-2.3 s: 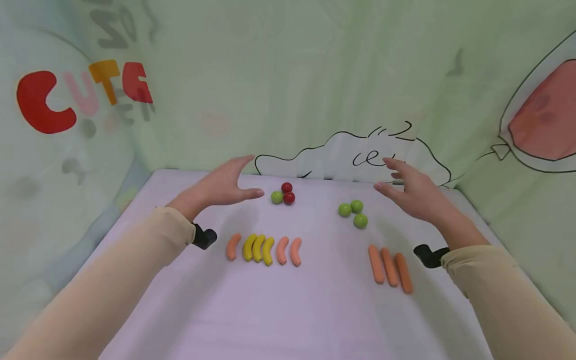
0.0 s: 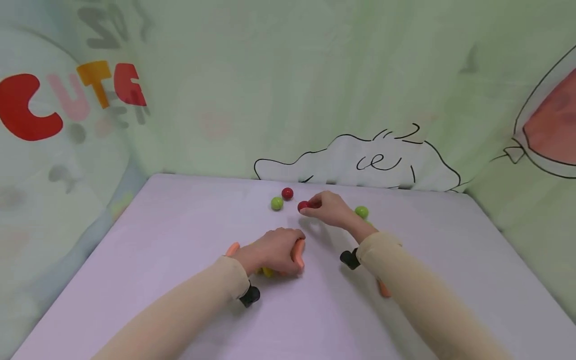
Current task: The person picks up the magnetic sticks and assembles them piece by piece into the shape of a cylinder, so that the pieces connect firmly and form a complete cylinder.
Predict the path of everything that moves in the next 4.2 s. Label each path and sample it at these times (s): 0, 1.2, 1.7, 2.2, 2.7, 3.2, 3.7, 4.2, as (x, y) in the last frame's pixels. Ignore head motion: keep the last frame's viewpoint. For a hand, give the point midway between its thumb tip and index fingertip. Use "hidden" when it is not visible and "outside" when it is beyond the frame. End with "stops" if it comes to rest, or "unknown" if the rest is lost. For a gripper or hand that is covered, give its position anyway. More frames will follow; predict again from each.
pink curved magnetic stick: (298, 253) (298, 260) (299, 265) (301, 277) (302, 300) (308, 306) (311, 312) (311, 312)
red magnetic ball: (303, 207) (319, 277) (319, 283) (323, 295) (326, 310) (332, 305) stops
left hand: (315, 255) (316, 263) (317, 268) (318, 276) (311, 284) (310, 298) (312, 311) (312, 311)
right hand: (319, 209) (331, 280) (331, 287) (334, 299) (338, 312) (343, 303) (344, 297) (343, 297)

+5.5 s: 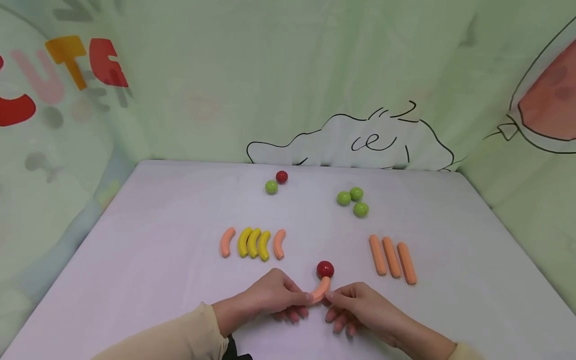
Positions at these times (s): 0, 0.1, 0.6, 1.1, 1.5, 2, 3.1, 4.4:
pink curved magnetic stick: (321, 291) (323, 291) (327, 294) (333, 296) (337, 294) (338, 294) (343, 292) (322, 304)
pink curved magnetic stick: (278, 243) (278, 243) (278, 243) (278, 243) (278, 247) (277, 251) (304, 275) (307, 265)
left hand: (324, 305) (327, 304) (324, 301) (292, 244) (291, 234) (294, 238) (320, 273) (314, 267)
right hand: (337, 301) (335, 297) (335, 297) (341, 299) (345, 296) (347, 297) (351, 293) (339, 305)

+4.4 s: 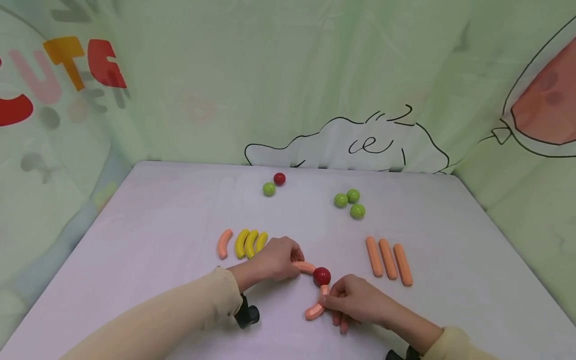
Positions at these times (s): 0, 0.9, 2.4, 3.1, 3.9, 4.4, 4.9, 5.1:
pink curved magnetic stick: (320, 306) (308, 302) (297, 288) (292, 289) (284, 275) stops
pink curved magnetic stick: (304, 267) (306, 263) (329, 276) (326, 293) (316, 299) (312, 307) stops
red magnetic ball: (321, 277) (320, 279) (319, 298) (308, 308) (292, 303) (285, 306) stops
left hand: (311, 269) (312, 261) (310, 281) (307, 279) (299, 274) stops
right hand: (336, 306) (333, 279) (335, 308) (343, 297) (337, 306) (330, 240) (301, 178) (295, 175)

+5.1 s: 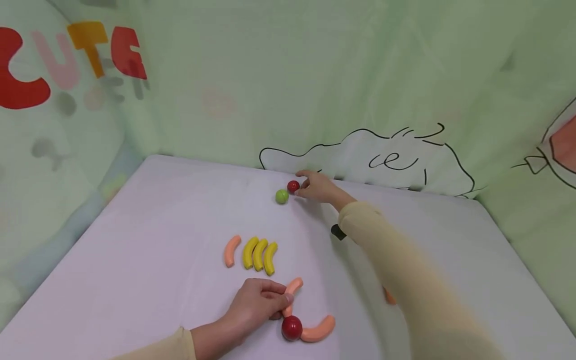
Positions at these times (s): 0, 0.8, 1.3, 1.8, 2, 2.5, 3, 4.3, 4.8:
pink curved magnetic stick: (290, 293) (289, 296) (291, 293) (297, 290) (298, 289) (298, 290) (297, 290) (302, 289) (305, 288)
pink curved magnetic stick: (320, 331) (320, 331) (320, 331) (316, 338) (317, 338) (317, 340) (318, 340) (313, 343) (308, 341)
red magnetic ball: (292, 327) (292, 327) (292, 327) (290, 322) (291, 321) (291, 322) (292, 322) (289, 319) (289, 314)
red magnetic ball: (293, 187) (303, 196) (337, 262) (345, 319) (342, 323) (343, 325) (342, 324) (340, 332) (339, 337)
right hand: (309, 184) (317, 198) (348, 264) (354, 321) (351, 326) (352, 331) (351, 329) (353, 337) (354, 340)

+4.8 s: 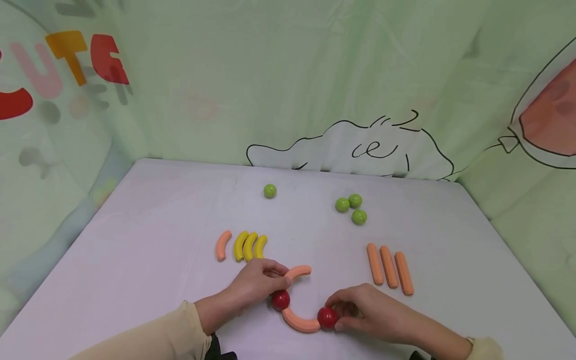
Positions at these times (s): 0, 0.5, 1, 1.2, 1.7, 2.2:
pink curved magnetic stick: (299, 323) (291, 323) stops
red magnetic ball: (328, 317) (319, 326) (316, 330) stops
right hand: (342, 319) (335, 329) (337, 318) (341, 270) (293, 194) (284, 193)

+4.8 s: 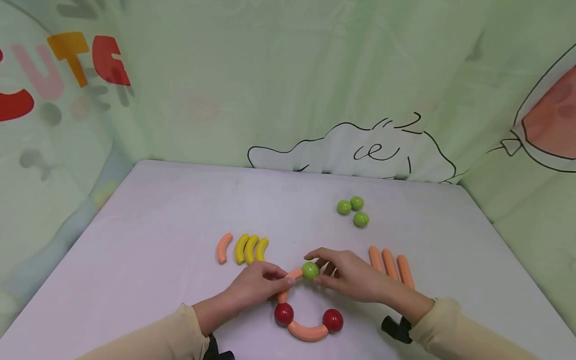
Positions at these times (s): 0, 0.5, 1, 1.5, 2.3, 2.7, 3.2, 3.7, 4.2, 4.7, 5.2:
pink curved magnetic stick: (287, 282) (285, 285) (283, 300) (292, 311) (304, 319) (306, 320) (311, 314) (315, 313) stops
pink curved magnetic stick: (308, 333) (307, 335) (323, 332) (337, 315) (337, 297) (335, 290) (332, 275) (329, 271) (325, 266) stops
red magnetic ball: (284, 314) (282, 317) (295, 327) (314, 329) (328, 320) (330, 316) (336, 303) (337, 298) (337, 292) stops
red magnetic ball: (332, 320) (331, 319) (337, 305) (336, 287) (325, 272) (321, 269) (315, 260) (311, 258) (306, 258) stops
green magnetic ball: (311, 271) (307, 272) (295, 276) (290, 281) (287, 291) (286, 293) (289, 295) (291, 297) stops
left hand: (307, 282) (304, 282) (299, 295) (301, 308) (309, 320) (312, 322) (297, 310) (299, 308) (295, 308) (239, 239) (237, 245)
right hand: (322, 271) (347, 314) (350, 310) (353, 294) (350, 290) (351, 291) (347, 281) (351, 282) (346, 276) stops

